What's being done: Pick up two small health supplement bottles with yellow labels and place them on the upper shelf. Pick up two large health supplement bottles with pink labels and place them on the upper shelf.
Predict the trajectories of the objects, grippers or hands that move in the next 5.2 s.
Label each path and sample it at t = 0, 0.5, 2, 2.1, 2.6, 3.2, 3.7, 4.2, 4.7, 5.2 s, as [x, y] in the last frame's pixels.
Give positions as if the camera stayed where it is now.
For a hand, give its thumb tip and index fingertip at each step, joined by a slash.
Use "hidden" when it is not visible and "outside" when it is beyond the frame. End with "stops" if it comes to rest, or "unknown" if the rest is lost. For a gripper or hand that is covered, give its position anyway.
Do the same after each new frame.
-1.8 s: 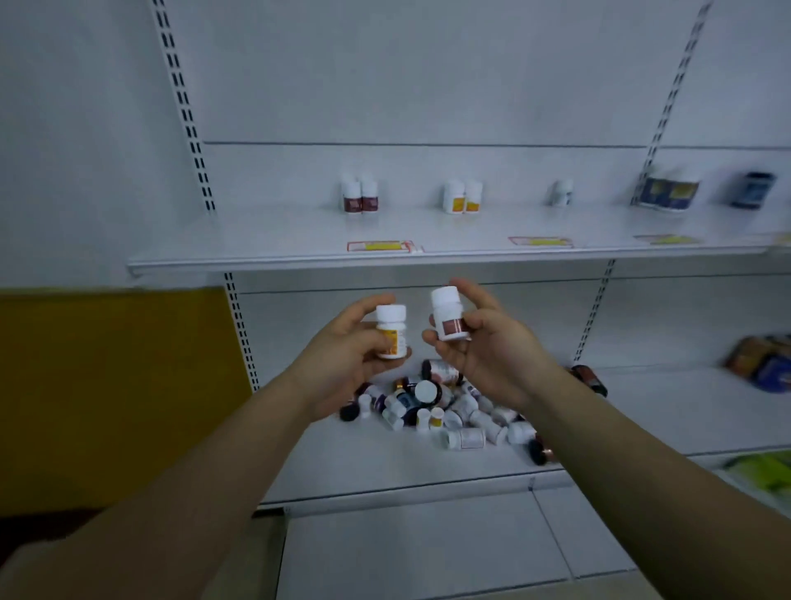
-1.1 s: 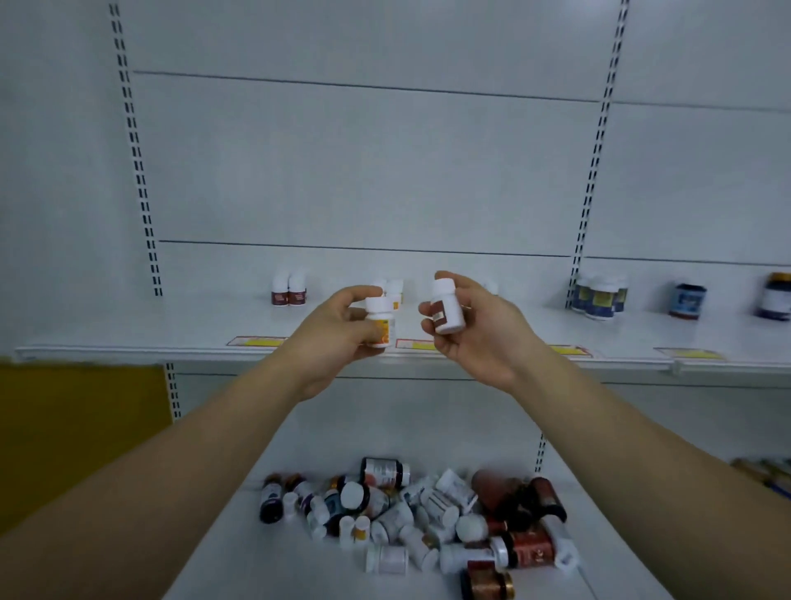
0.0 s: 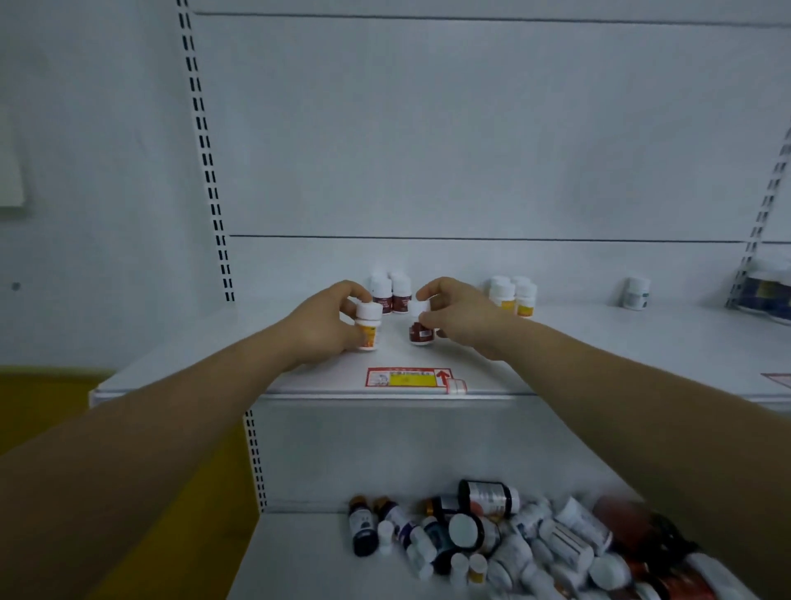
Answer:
small white bottle with yellow label: [367, 325] [359, 325] [569, 314] [569, 314] [538, 292] stops
small white bottle with maroon label: [421, 322] [388, 306] stops
small white bottle with green label: hidden hidden hidden hidden hidden hidden hidden hidden [421, 547] [436, 571]
large dark bottle with pink and white label: [472, 532] [472, 532] [472, 532] [472, 532] [472, 532] [472, 532] [472, 532] [472, 532] [461, 517] [494, 559]
left hand: [369, 335]/[373, 299] [365, 332]/[363, 300] [577, 323]/[559, 285] [561, 326]/[537, 296] [563, 344]/[522, 321] [576, 340]/[534, 316] outside/[479, 524] [443, 592]/[421, 545] [422, 547]/[414, 525] [408, 541]/[424, 536]
right hand: [419, 314]/[416, 295] [388, 300]/[389, 286] [582, 321]/[579, 288] [577, 318]/[569, 277] [542, 294]/[543, 277] [548, 302]/[550, 276] [529, 477]/[516, 403] [475, 546]/[477, 518] [462, 530]/[451, 494] [507, 516]/[499, 506]

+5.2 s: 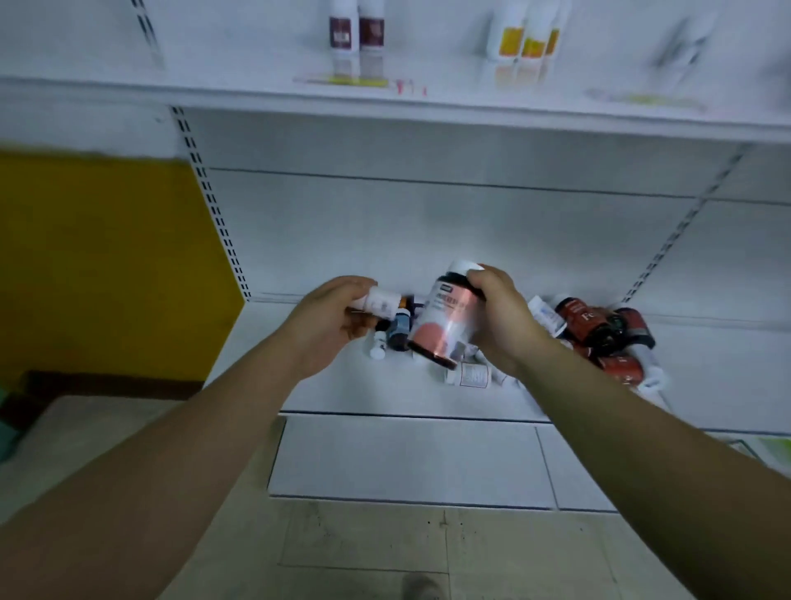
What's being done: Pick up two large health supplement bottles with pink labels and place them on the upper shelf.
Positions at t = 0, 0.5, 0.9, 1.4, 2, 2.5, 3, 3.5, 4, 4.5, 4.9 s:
small white bottle with green label: [379, 303] [552, 243] outside outside outside [772, 26] outside outside hidden hidden hidden
large dark bottle with pink and white label: [446, 315] [654, 272] outside outside outside outside outside outside hidden hidden hidden
left hand: [361, 292]/[377, 287] [481, 209]/[531, 169] outside [678, 4]/outside [739, 54]/[732, 22] [712, 50]/[707, 24] [761, 46]/[742, 7] outside unknown
right hand: [463, 276]/[458, 272] [696, 185]/[623, 208] outside outside outside outside outside outside unknown

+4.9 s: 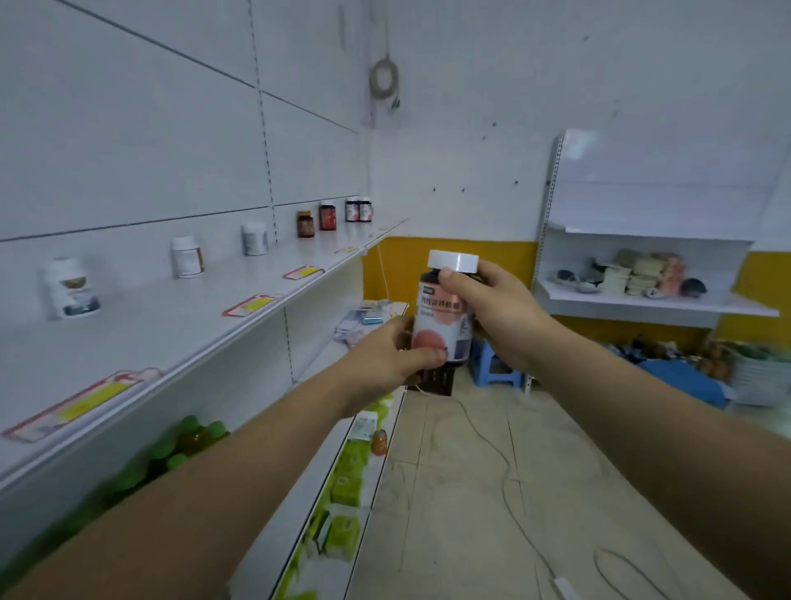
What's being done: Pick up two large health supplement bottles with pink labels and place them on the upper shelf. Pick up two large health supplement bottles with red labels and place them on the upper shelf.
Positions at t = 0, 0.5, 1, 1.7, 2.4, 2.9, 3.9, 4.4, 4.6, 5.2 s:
large dark bottle with pink and white label: [445, 309] [453, 227] [411, 209] [393, 206] [381, 205] [382, 208] hidden hidden hidden hidden
left hand: [448, 352]/[438, 321] [453, 250]/[445, 237] [400, 225]/[391, 217] [385, 222]/[368, 222] [385, 222]/[368, 222] [387, 216]/[372, 212] [429, 329]/[417, 337] [352, 515]/[309, 578] outside unknown
right hand: [438, 270]/[439, 267] [449, 207]/[450, 208] [405, 197]/[408, 197] [384, 201]/[382, 199] [373, 208]/[367, 202] [376, 192]/[368, 184] [411, 307]/[381, 314] [273, 527]/[182, 575] unknown

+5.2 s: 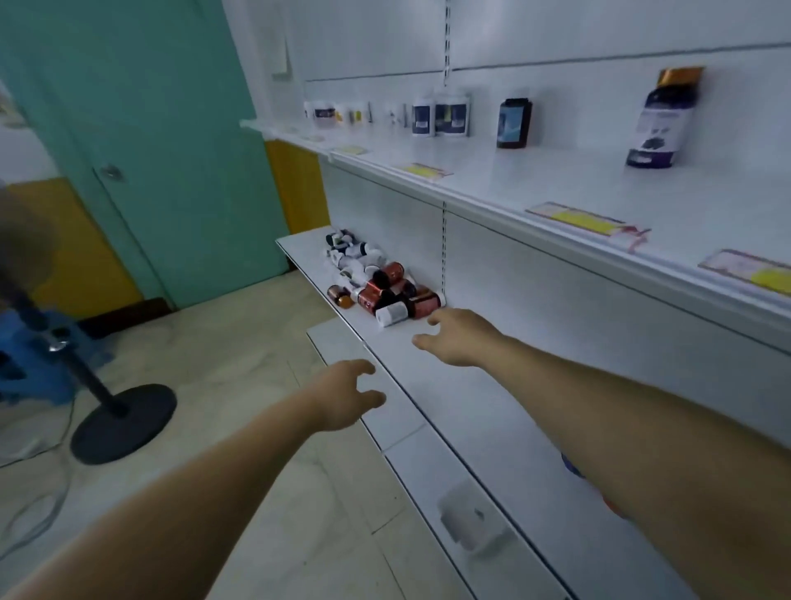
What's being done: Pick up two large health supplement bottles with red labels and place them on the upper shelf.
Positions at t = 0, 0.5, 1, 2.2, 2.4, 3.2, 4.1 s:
brown bottle with gold cap: [340, 296] [340, 296] [339, 296] [296, 210] [289, 193] [262, 246] hidden
large red Fe bottle with white cap: [368, 298] [368, 298] [360, 290] [302, 218] [287, 199] [148, 303] hidden
left hand: [385, 393]/[374, 367] [311, 307]/[313, 296] [319, 287]/[332, 276] [270, 188]/[282, 191] [256, 170]/[272, 173] [196, 176]/[176, 210] unknown
right hand: [411, 337]/[431, 318] [342, 290]/[362, 290] [349, 288]/[367, 287] [292, 197]/[295, 203] [270, 177]/[279, 182] [40, 185]/[160, 223] unknown

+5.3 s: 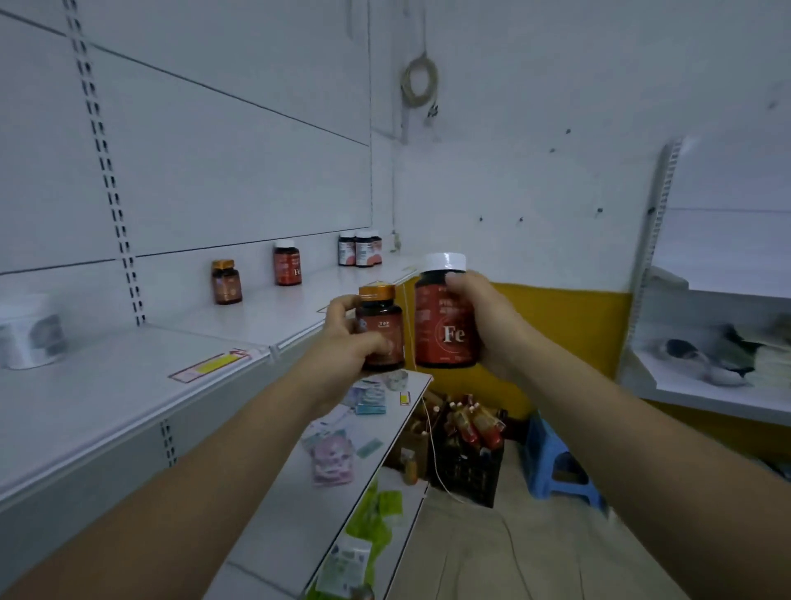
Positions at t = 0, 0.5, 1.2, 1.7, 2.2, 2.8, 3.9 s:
brown bottle with gold cap: [378, 328] [369, 275] [335, 268] [298, 275] [246, 276] stops
large red Fe bottle with white cap: [446, 312] [411, 261] [358, 249] [355, 254] [344, 255] [347, 253] [345, 239]
left hand: [389, 345]/[375, 299] [379, 284]/[361, 259] [342, 274]/[322, 249] [303, 282]/[279, 254] [249, 283]/[223, 254] [340, 280]/[314, 279] [320, 299]/[281, 289]
right hand: [436, 280]/[433, 280] [400, 250]/[399, 243] [341, 245]/[338, 237] [326, 256]/[312, 239] [319, 263]/[310, 238] [329, 259]/[317, 235] [281, 258]/[249, 235]

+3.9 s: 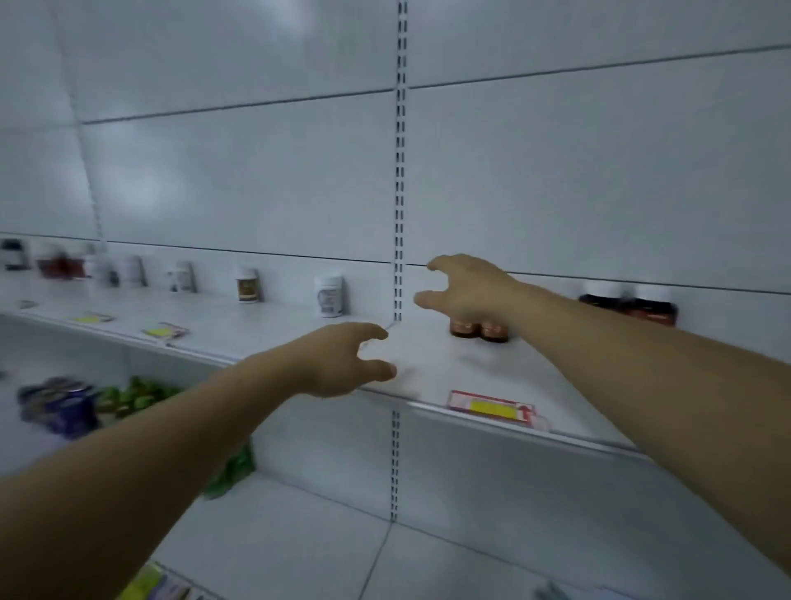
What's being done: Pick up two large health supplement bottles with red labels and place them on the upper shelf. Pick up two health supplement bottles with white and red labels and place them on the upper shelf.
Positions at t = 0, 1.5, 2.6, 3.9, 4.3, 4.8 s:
left hand: [399, 367]/[390, 330] outside outside outside outside outside
right hand: [413, 294]/[428, 260] outside outside outside outside outside

